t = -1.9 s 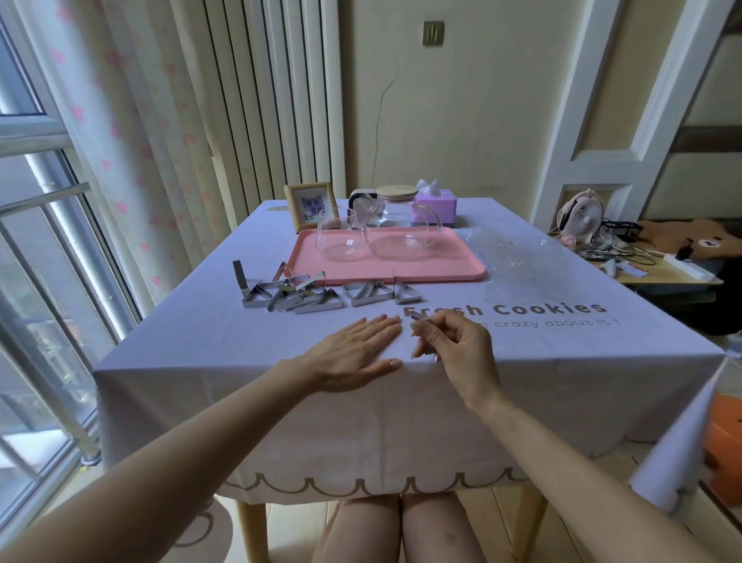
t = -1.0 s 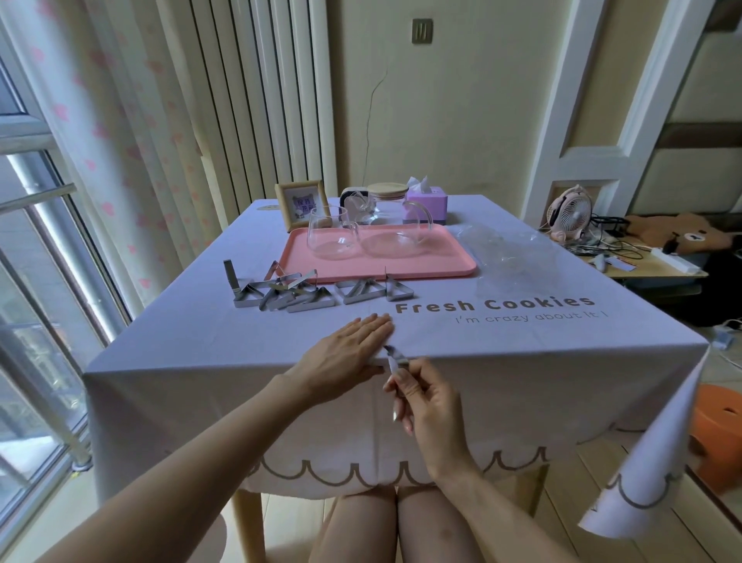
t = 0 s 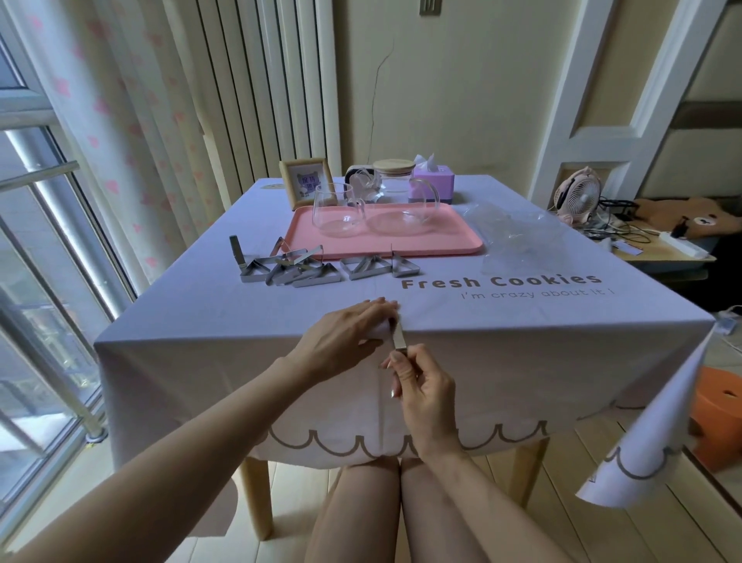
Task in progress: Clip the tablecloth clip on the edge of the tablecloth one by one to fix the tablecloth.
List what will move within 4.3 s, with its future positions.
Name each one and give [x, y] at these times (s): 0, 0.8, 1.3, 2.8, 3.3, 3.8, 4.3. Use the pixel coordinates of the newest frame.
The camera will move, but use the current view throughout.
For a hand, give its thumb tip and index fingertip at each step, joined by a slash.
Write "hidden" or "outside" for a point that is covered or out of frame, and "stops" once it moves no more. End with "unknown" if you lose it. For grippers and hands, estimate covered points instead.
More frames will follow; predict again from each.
metal tablecloth clip: [398, 337] [400, 344] [400, 343] [393, 328] [392, 321] stops
metal tablecloth clip: [403, 267] [403, 267] [403, 267] [403, 267] [403, 267] [403, 267] [418, 281]
left hand: [377, 341]/[396, 305] [380, 342]/[394, 301] [381, 344]/[394, 305] [372, 342]/[379, 308] [374, 342]/[379, 310] [398, 339]/[390, 304] [396, 334]/[391, 316]
right hand: [393, 352]/[389, 369] [399, 360]/[393, 378] [400, 357]/[391, 375] [385, 352]/[401, 317] [385, 342]/[412, 313] [421, 281]/[413, 272] [425, 284]/[423, 287]

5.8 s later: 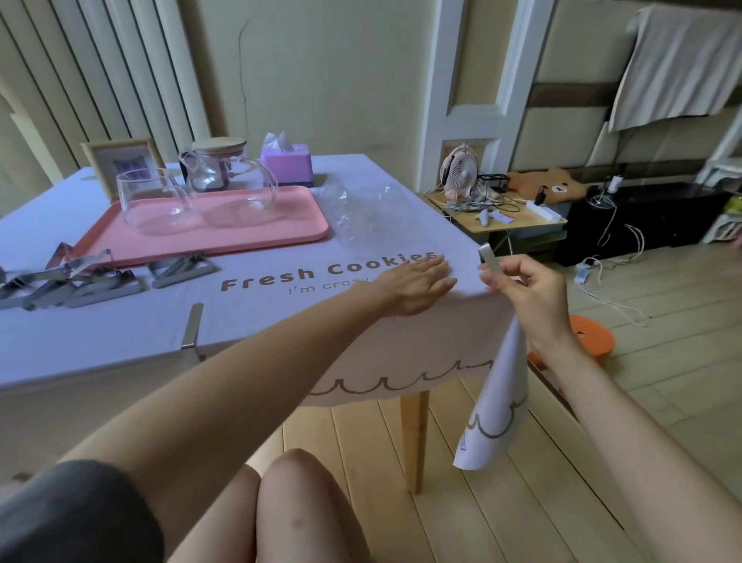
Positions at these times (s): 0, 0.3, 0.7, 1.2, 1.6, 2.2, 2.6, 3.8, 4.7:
metal tablecloth clip: [489, 260] [502, 265] [511, 295] [484, 316] [483, 302] [470, 291] [474, 291] [472, 288] [467, 281]
left hand: [451, 279]/[445, 260] [467, 288]/[458, 259] [463, 302]/[462, 275] [452, 302]/[466, 278] [452, 303]/[463, 272] [454, 301]/[456, 258] [455, 300]/[457, 265] [459, 301]/[453, 259] [355, 274]/[358, 262]
right hand: [481, 273]/[484, 270] [511, 277]/[505, 280] [513, 304]/[503, 306] [495, 326]/[491, 337] [490, 309]/[484, 329] [476, 296]/[470, 317] [478, 306]/[499, 305] [474, 304]/[479, 282] [374, 276]/[380, 262]

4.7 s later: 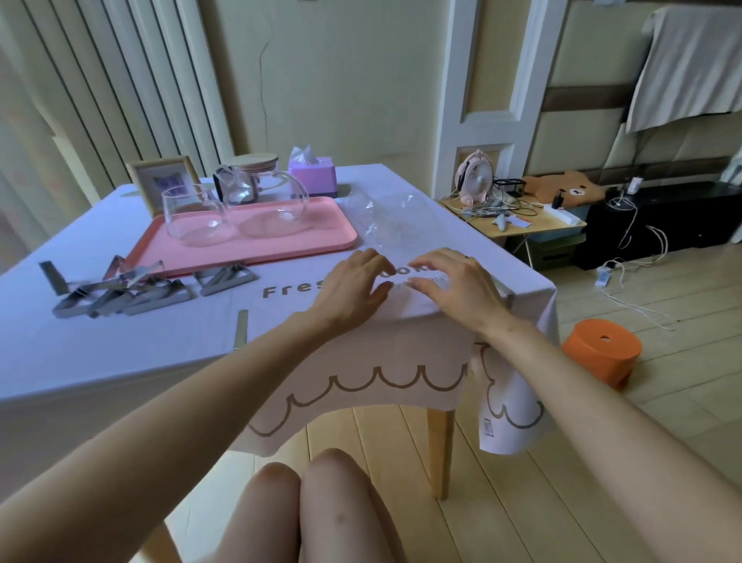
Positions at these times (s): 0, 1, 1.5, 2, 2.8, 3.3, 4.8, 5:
metal tablecloth clip: [227, 279] [188, 273] [48, 294] outside outside [10, 355] outside outside
left hand: [388, 280]/[390, 268] [167, 255]/[162, 257] [39, 262]/[37, 267] outside outside [107, 359]/[123, 318] outside outside
right hand: [407, 282]/[411, 268] [205, 292]/[206, 277] [55, 335]/[49, 297] outside outside outside/[19, 378] outside outside

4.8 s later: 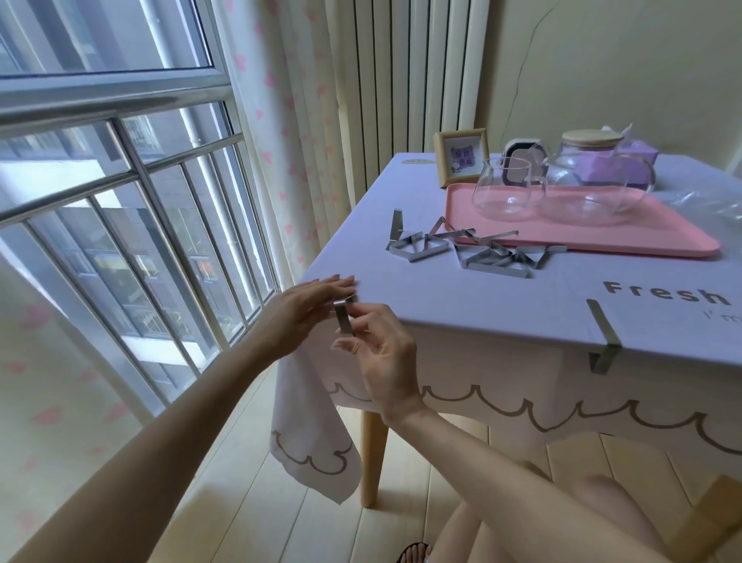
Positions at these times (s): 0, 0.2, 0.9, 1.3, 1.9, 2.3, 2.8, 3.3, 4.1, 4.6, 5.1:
metal tablecloth clip: [343, 315] [350, 320] [338, 318] [341, 333] [350, 323] [351, 314] [357, 304] [360, 301] [361, 299] [359, 301] [359, 307]
left hand: [337, 306]/[354, 288] [343, 301]/[349, 291] [339, 308]/[351, 292] [343, 307]/[350, 299] [354, 338]/[362, 287] [355, 334]/[351, 294] [360, 325]/[347, 299] [362, 321]/[345, 298] [359, 321]/[345, 300] [357, 315]/[355, 287] [368, 280]/[360, 275]
right hand: [337, 337]/[346, 332] [342, 337]/[352, 336] [323, 336]/[345, 328] [329, 357]/[350, 354] [334, 348]/[355, 343] [351, 337]/[369, 305] [350, 333]/[373, 307] [358, 327]/[376, 308] [360, 325]/[365, 302] [369, 328]/[369, 305] [403, 275]/[399, 258]

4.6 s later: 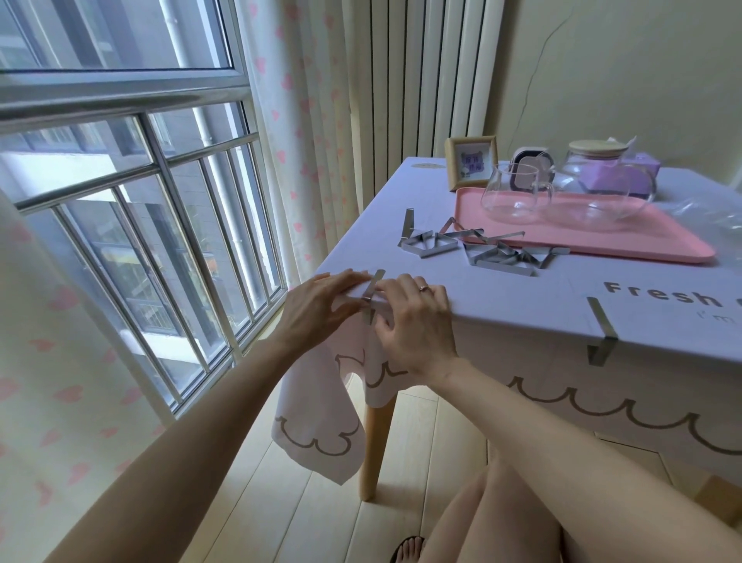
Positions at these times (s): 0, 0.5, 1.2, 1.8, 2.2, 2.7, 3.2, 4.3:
metal tablecloth clip: [415, 244] [415, 244] [407, 246] [389, 205] [398, 203] [400, 192] [411, 189] [370, 199]
metal tablecloth clip: [408, 226] [408, 226] [411, 218] [407, 197] [404, 183] [401, 180] [406, 214] [408, 233]
left hand: [371, 303]/[369, 278] [382, 271]/[374, 266] [395, 234]/[392, 248] [389, 196]/[391, 217] [386, 253]/[370, 249] [357, 274]/[366, 247] [388, 229]/[386, 235] [361, 241]/[377, 244]
right hand: [381, 316]/[382, 294] [415, 268]/[411, 252] [416, 247]/[406, 240] [390, 211]/[394, 204] [400, 217]/[403, 207] [395, 211]/[406, 201] [408, 207]/[419, 196] [362, 216]/[357, 207]

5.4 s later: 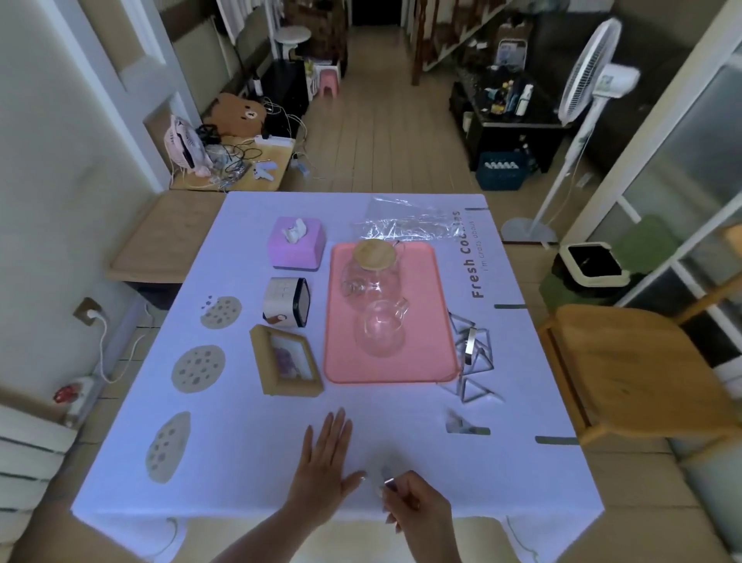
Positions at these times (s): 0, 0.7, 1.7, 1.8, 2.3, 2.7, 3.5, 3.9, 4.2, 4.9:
metal tablecloth clip: [387, 481] [354, 490] [338, 511] [337, 508] [335, 516] [337, 531] [333, 542] [335, 548] [328, 546] [334, 518]
left hand: [362, 470]/[342, 429] [349, 504]/[347, 462] [330, 516]/[341, 459] [329, 513]/[345, 460] [313, 519]/[342, 463] [317, 503]/[343, 461] [328, 497]/[351, 478] [325, 498]/[351, 483] [325, 497]/[351, 486] [328, 517]/[344, 480]
right hand: [386, 495]/[397, 506] [344, 512]/[345, 513] [330, 543]/[331, 541] [329, 541]/[331, 541] [327, 541]/[325, 548] [323, 549]/[321, 546] [325, 542]/[317, 552] [327, 549]/[321, 560] [319, 553]/[314, 562] [331, 538]/[334, 526]

